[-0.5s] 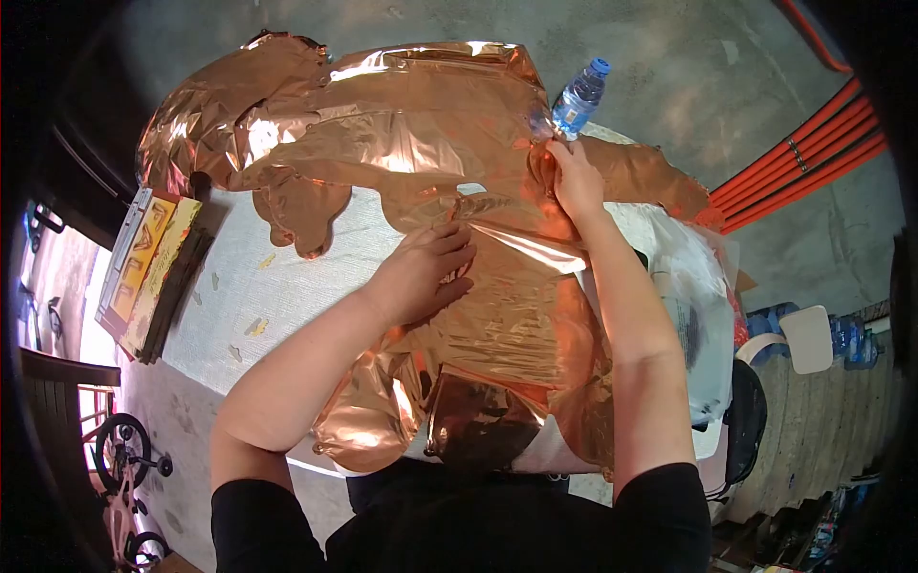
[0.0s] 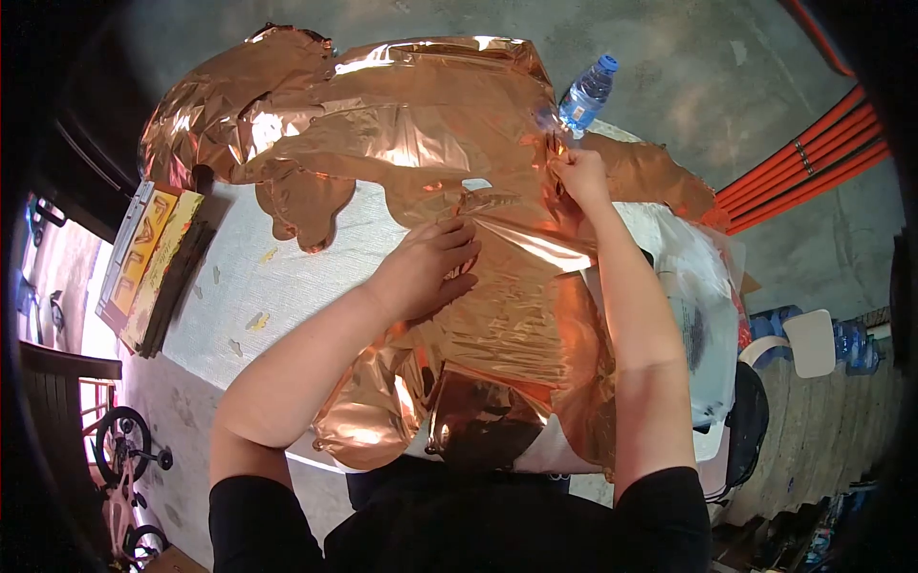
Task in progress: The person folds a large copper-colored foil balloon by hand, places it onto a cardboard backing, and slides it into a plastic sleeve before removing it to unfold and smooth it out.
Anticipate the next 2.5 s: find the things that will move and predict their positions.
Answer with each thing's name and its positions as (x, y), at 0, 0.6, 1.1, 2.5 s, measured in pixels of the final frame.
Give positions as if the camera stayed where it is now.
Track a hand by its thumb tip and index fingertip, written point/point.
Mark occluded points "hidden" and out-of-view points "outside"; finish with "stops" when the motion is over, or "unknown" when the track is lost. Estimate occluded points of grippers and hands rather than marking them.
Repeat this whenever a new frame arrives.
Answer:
right hand: (552, 158)/(558, 167) (566, 145)/(571, 170) (557, 149)/(566, 149) (576, 174)/(581, 173)

